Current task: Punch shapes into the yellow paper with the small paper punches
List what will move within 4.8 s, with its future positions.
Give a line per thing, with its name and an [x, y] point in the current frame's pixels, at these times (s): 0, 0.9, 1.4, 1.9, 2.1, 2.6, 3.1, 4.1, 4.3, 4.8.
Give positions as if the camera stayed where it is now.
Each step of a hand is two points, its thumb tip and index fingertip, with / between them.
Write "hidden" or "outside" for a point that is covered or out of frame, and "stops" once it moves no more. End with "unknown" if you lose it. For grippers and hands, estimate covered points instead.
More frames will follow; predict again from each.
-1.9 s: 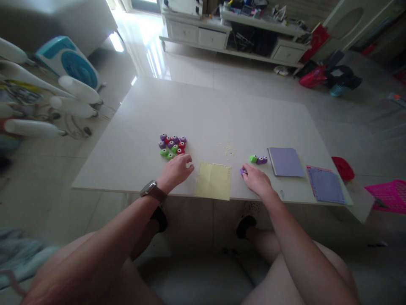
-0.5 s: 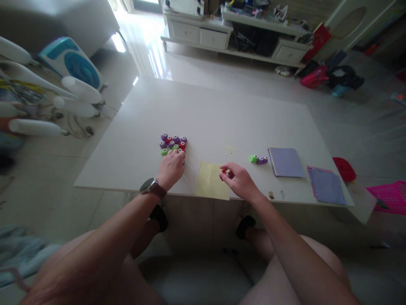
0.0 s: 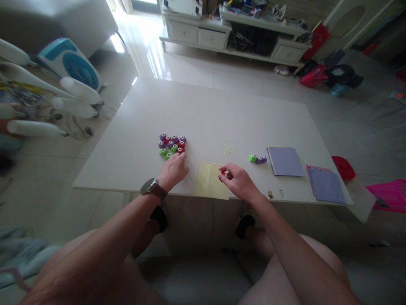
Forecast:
red paper punch: [224, 173] [200, 172] [175, 164] hidden hidden hidden hidden [173, 165] stops
green paper punch: [252, 158] [252, 158] [252, 158] [252, 158] [252, 158] [247, 161] [246, 163] [237, 162] [237, 163] [216, 166]
purple paper punch: [258, 160] [258, 160] [258, 160] [258, 160] [256, 162] [252, 167] [251, 168] [240, 168] [240, 168] [221, 170]
left hand: [186, 167]/[186, 161] [205, 177]/[201, 173] [172, 166]/[177, 164] [191, 164]/[189, 163] [192, 165]/[190, 164] [192, 166]/[191, 165] [193, 168]/[192, 166] [201, 171]/[201, 171] [202, 172]/[202, 171] [217, 170]/[217, 165]
right hand: [220, 175]/[218, 173] [214, 178]/[214, 170] [218, 178]/[215, 175] [253, 168]/[254, 156] [252, 169]/[254, 156] [249, 168]/[251, 158] [245, 169]/[249, 158] [238, 167]/[238, 163] [238, 167]/[238, 165] [221, 170]/[220, 169]

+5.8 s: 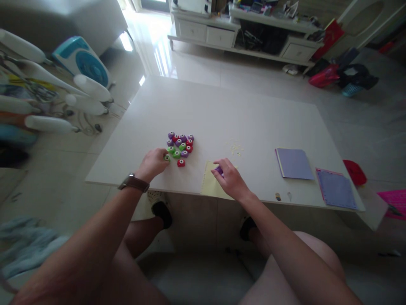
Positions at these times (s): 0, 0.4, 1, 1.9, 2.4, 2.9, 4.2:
purple paper punch: [219, 170] [215, 171] [214, 169] [155, 143] [163, 152] stops
purple paper punch: hidden [220, 174] [219, 171] [149, 144] hidden hidden [154, 152]
left hand: [168, 161]/[170, 157] [198, 160]/[195, 156] [224, 174]/[222, 169] [165, 146]/[161, 143] [169, 153]/[163, 148] unknown
right hand: [213, 170]/[212, 166] [209, 174]/[209, 166] [210, 175]/[212, 161] [215, 174]/[215, 164] [219, 173]/[215, 166] [219, 174]/[215, 168] [213, 203]/[214, 205]

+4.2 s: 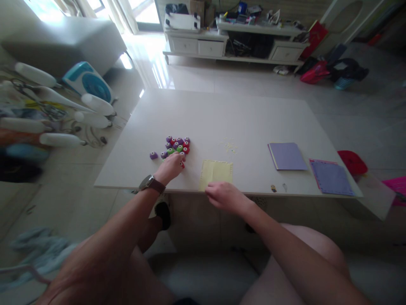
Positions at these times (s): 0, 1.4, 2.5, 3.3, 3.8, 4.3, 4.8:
red paper punch: [182, 164] [238, 170] [236, 175] stops
left hand: [182, 166]/[185, 164] [223, 194]/[229, 187] [222, 188]/[228, 187] [222, 189]/[230, 188] [227, 193]/[231, 189] [223, 188]/[226, 180] [223, 190]/[227, 181]
right hand: [210, 196]/[211, 199] [238, 174]/[235, 169] [239, 178]/[233, 177] [239, 178]/[233, 177] [236, 177]/[232, 176] [232, 175]/[236, 176] [232, 175]/[236, 175]

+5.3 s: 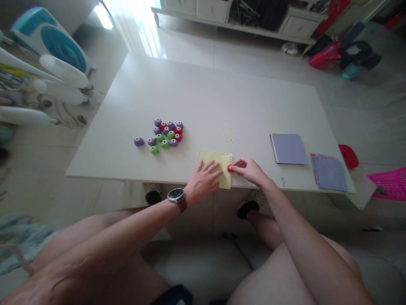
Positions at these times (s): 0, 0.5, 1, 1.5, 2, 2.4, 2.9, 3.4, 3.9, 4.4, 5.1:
red paper punch: [230, 169] [231, 169] [232, 169] [231, 169] [230, 169] [236, 170] [237, 165] [247, 169] [245, 171] hidden hidden
left hand: [219, 182]/[224, 173] [235, 167]/[227, 169] [236, 167]/[229, 167] [236, 167]/[225, 162] [225, 172]/[219, 165] [214, 175]/[212, 168] stops
right hand: [229, 167]/[233, 168] [229, 167]/[234, 168] [230, 169]/[236, 169] [229, 169]/[235, 168] [227, 168]/[232, 167] [234, 170]/[237, 167] [236, 167]/[233, 168] [246, 171]/[244, 170] [244, 175]/[237, 175] [242, 170]/[233, 163] [240, 166]/[234, 153]

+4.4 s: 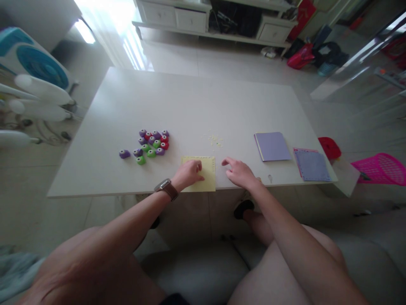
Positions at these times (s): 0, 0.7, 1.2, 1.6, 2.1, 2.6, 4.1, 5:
red paper punch: hidden hidden hidden [235, 168] [241, 166] [247, 164] stops
green paper punch: [141, 160] [141, 160] [141, 160] [141, 160] [142, 159] [162, 164] [219, 167] [217, 169]
left hand: [203, 179]/[199, 172] [202, 180]/[198, 173] [203, 176]/[199, 172] [179, 161]/[178, 158] [146, 162]/[141, 159] [161, 166]/[161, 163] [197, 186]/[213, 177] [199, 185]/[214, 178]
right hand: [230, 172]/[221, 165] [228, 168]/[221, 156] [235, 167]/[232, 163] [236, 169]/[233, 168] [241, 161]/[240, 156] [220, 161]/[220, 161] [218, 164]/[221, 163] [215, 166]/[219, 166]

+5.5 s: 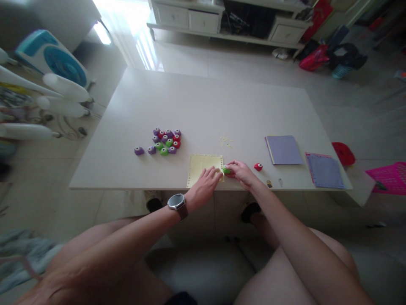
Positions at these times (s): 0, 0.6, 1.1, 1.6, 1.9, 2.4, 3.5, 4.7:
left hand: [210, 185]/[224, 178] [218, 189]/[224, 178] [212, 186]/[215, 169] [212, 187]/[216, 170] [213, 187]/[216, 170] [225, 169]/[218, 172] [225, 171]/[221, 172] [208, 179]/[206, 176]
right hand: [224, 167]/[228, 167] [223, 172]/[225, 171] [222, 172]/[226, 171] [223, 171]/[226, 170] [222, 172]/[226, 171] [222, 171]/[227, 170] [223, 172]/[228, 169] [231, 175]/[232, 171]

